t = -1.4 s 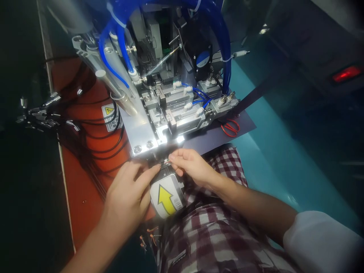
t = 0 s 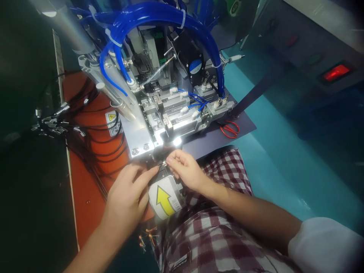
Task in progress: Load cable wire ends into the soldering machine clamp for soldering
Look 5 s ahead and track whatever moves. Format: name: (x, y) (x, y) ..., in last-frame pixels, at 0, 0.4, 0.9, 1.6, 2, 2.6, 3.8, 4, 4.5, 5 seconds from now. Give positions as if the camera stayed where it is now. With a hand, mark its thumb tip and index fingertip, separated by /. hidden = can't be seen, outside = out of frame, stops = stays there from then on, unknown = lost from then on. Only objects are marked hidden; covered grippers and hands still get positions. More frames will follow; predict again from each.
black cable with stripped wire ends: (159, 167) (132, 180) (127, 183) (132, 179) (130, 181) (130, 179) (122, 162) (120, 161) hidden hidden
left hand: (145, 178)/(157, 171) (123, 182)/(122, 180) (108, 189)/(119, 185) (109, 190)/(123, 184) (109, 192)/(122, 185) (108, 190)/(121, 184) (112, 167)/(116, 165) (116, 165)/(114, 164) outside outside
right hand: (166, 159)/(171, 166) (165, 160)/(172, 166) (161, 162)/(172, 167) (183, 159)/(185, 166) (208, 170)/(215, 177) (205, 175)/(212, 182) (202, 182)/(210, 188) (205, 183)/(212, 188) (205, 187)/(211, 190) (165, 232)/(166, 238)

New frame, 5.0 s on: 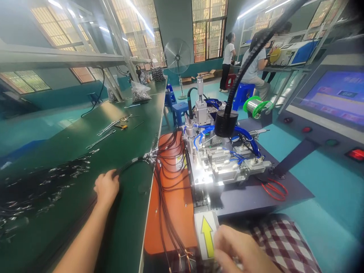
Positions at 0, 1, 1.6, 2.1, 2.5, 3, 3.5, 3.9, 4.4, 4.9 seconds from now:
black cable with stripped wire ends: hidden (196, 232) (201, 215) (204, 203) (205, 205) (202, 203) (203, 205) (205, 210) (204, 206) (204, 207)
left hand: (119, 171)/(115, 170) (186, 227)/(194, 231) (199, 218)/(202, 220) (204, 206)/(203, 210) (206, 209)/(205, 211) (204, 204)/(203, 212) (200, 206)/(204, 210) (200, 209)/(204, 215) (199, 210)/(203, 212) (200, 213)/(201, 211)
right hand: (211, 255)/(212, 260) (208, 242)/(205, 239) (210, 220)/(209, 212) (205, 261)/(206, 244) (210, 207)/(210, 212) (208, 200)/(208, 206) (210, 201)/(210, 206) (208, 205)/(210, 208) (213, 201)/(216, 208) (211, 202)/(213, 209)

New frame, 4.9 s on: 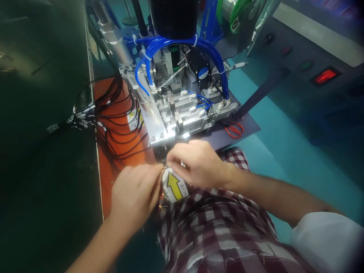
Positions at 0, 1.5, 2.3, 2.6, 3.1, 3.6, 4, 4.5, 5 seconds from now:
black cable with stripped wire ends: (163, 168) (160, 163) (158, 164) (159, 164) (158, 164) (156, 167) (157, 164) (158, 165) (159, 171)
left hand: (159, 174)/(162, 172) (162, 168)/(158, 165) (160, 167)/(156, 164) (162, 168)/(158, 165) (160, 166)/(157, 162) (158, 166)/(154, 167) (158, 163)/(154, 166) (158, 163)/(155, 168) (159, 169)/(156, 174)
right hand: (170, 161)/(174, 167) (166, 162)/(163, 160) (170, 164)/(170, 168) (163, 161)/(167, 163) (164, 166)/(166, 171) (163, 167)/(165, 172) (162, 167)/(165, 169) (162, 161)/(164, 167) (161, 165)/(164, 168)

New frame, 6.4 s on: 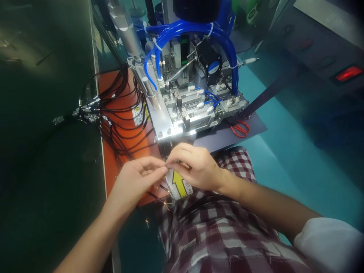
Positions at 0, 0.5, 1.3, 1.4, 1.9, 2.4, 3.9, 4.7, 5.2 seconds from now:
left hand: (169, 170)/(165, 171) (169, 168)/(165, 169) (167, 161)/(164, 167) (165, 160)/(163, 169) (168, 161)/(165, 168) (171, 167)/(167, 168) (171, 166)/(165, 170) (166, 162)/(162, 172) (167, 163)/(162, 170)

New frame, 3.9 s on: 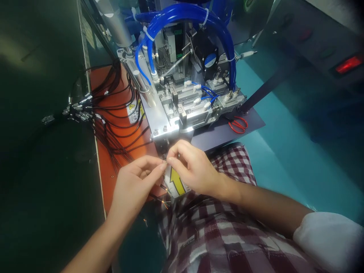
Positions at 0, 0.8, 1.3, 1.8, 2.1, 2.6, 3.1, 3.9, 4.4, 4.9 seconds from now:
black cable with stripped wire ends: (165, 163) (161, 161) (161, 161) (162, 164) (161, 164) (165, 161) (169, 154) stops
left hand: (167, 164)/(163, 169) (163, 160)/(159, 170) (163, 161)/(159, 169) (165, 167)/(160, 168) (165, 165)/(160, 167) (168, 162)/(163, 166) (175, 154)/(168, 161) (172, 152)/(167, 157) (173, 152)/(168, 158) (174, 154)/(170, 158)
right hand: (172, 157)/(173, 163) (169, 156)/(170, 161) (168, 160)/(169, 163) (166, 160)/(169, 164) (166, 159)/(168, 161) (170, 159)/(172, 165) (174, 151)/(175, 155) (174, 150)/(174, 153) (177, 147)/(177, 152) (174, 151)/(174, 155)

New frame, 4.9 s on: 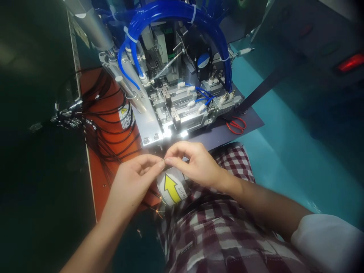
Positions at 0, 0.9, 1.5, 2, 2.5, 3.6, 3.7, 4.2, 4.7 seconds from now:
black cable with stripped wire ends: (163, 161) (170, 157) stops
left hand: (167, 163)/(163, 166) (160, 164)/(169, 159) stops
right hand: (167, 160)/(167, 163) (172, 153)/(176, 156) (172, 151)/(175, 154) (172, 152)/(176, 153) (175, 154)/(178, 157) stops

